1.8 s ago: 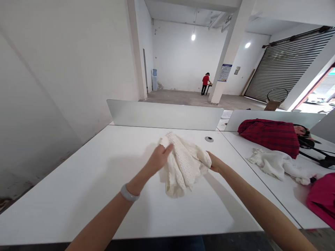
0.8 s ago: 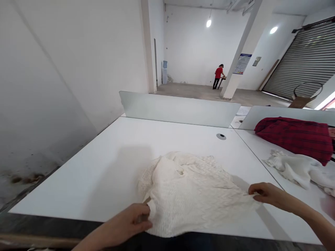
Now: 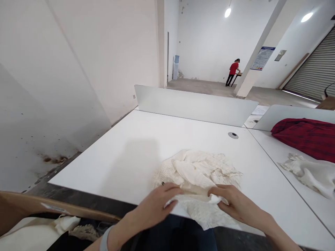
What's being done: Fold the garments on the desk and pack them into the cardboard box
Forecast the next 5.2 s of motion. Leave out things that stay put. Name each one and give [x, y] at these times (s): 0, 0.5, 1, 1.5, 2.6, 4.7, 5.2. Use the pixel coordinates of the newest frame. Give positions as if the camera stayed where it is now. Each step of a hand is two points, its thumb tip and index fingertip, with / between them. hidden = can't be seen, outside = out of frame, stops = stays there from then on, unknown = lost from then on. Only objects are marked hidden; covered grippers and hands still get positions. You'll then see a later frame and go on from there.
cream knit top: [202, 183] [204, 183] [194, 192] [195, 192] [247, 133] [256, 79] [199, 165]
left hand: [174, 201]/[185, 194] [169, 190]/[176, 190] [152, 191]/[156, 187] [185, 225]/[186, 230] [208, 129]/[202, 122] unknown
right hand: [222, 203]/[210, 203] [234, 208]/[226, 206] [171, 159]/[166, 161] [162, 165]/[155, 168] [318, 35]/[302, 47] unknown

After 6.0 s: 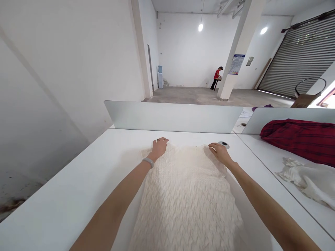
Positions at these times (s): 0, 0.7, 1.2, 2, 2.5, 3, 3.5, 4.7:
cream knit top: [188, 195] [187, 193] [187, 192] [188, 189] [185, 192] [187, 207] [168, 172] [260, 237]
left hand: [165, 145]/[168, 143] [166, 146]/[168, 144] [165, 147]/[166, 144] [162, 143]/[163, 142] [180, 144]/[180, 150] [195, 155]/[196, 151] outside/[179, 54] unknown
right hand: [211, 149]/[208, 148] [202, 150]/[200, 151] [204, 150]/[205, 155] [207, 145]/[207, 147] [202, 148]/[204, 151] [193, 152]/[186, 137] [205, 163]/[200, 157] unknown

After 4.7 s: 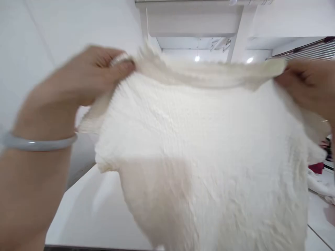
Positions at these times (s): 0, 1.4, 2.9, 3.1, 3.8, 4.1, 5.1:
cream knit top: [209, 153] [194, 184] [191, 194] [190, 192] stops
left hand: [136, 82]/[133, 94] [172, 223]/[176, 201] [155, 155]/[151, 156] [155, 156]/[153, 157] [172, 158]/[173, 157] [176, 160]/[176, 156] [149, 243]/[162, 226]
right hand: [264, 88]/[255, 86] [230, 237]/[221, 210] [218, 156]/[221, 158] [217, 157]/[218, 157] [202, 158]/[200, 157] [202, 163]/[200, 158] [256, 247]/[239, 224]

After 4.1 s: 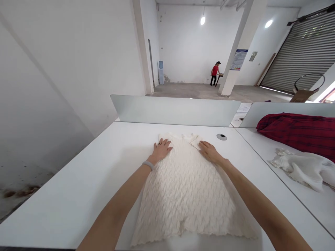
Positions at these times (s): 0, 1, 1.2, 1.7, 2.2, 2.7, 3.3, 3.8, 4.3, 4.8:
cream knit top: [187, 183] [187, 184] [188, 189] [189, 197] [189, 162] [187, 157] [186, 159] [189, 125] [191, 158] [188, 157]
left hand: [171, 148]/[171, 143] [133, 250]/[149, 230] outside/[144, 240] outside/[138, 250] [156, 144]/[156, 147] [158, 139]/[156, 137] [166, 142]/[165, 139] [164, 120]/[164, 118] [173, 170]/[175, 160] [175, 167]/[175, 158]
right hand: [201, 151]/[199, 145] outside/[243, 227] outside/[244, 236] outside/[256, 242] [224, 142]/[222, 144] [208, 140]/[208, 141] [200, 145]/[199, 142] [215, 127]/[211, 119] [221, 162]/[214, 157] [211, 166]/[208, 157]

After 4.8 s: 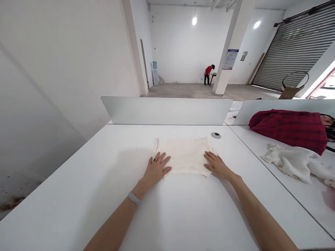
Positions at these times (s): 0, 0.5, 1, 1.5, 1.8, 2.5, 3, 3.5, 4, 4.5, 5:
cream knit top: [183, 157] [188, 170] [187, 168] [188, 165] stops
left hand: [170, 168]/[170, 158] [164, 157]/[163, 158] [164, 147]/[162, 149] [159, 143]/[158, 147] [159, 144]/[158, 148] [160, 145]/[158, 149] [160, 145]/[156, 143] stops
right hand: [205, 165]/[203, 156] [218, 154]/[216, 155] [211, 147]/[211, 150] [213, 144]/[215, 151] [213, 145]/[211, 147] [214, 145]/[215, 148] [211, 148]/[214, 151] stops

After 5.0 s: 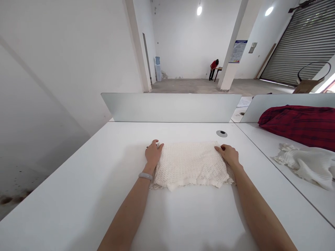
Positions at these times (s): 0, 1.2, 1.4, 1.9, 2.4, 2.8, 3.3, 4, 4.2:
left hand: [162, 145]/[158, 143] [162, 145]/[158, 143] [162, 145]/[158, 143] [162, 145]/[158, 143] [162, 145]/[159, 143] [162, 145]/[158, 143] [162, 145]/[158, 143] [197, 163]/[192, 154] [205, 172]/[196, 160]
right hand: [216, 148]/[220, 151] [216, 148]/[220, 151] [216, 148]/[220, 151] [216, 148]/[219, 151] [216, 148]/[219, 151] [222, 149]/[227, 157] [219, 164]/[222, 165] [224, 160]/[223, 163] [225, 158]/[224, 164]

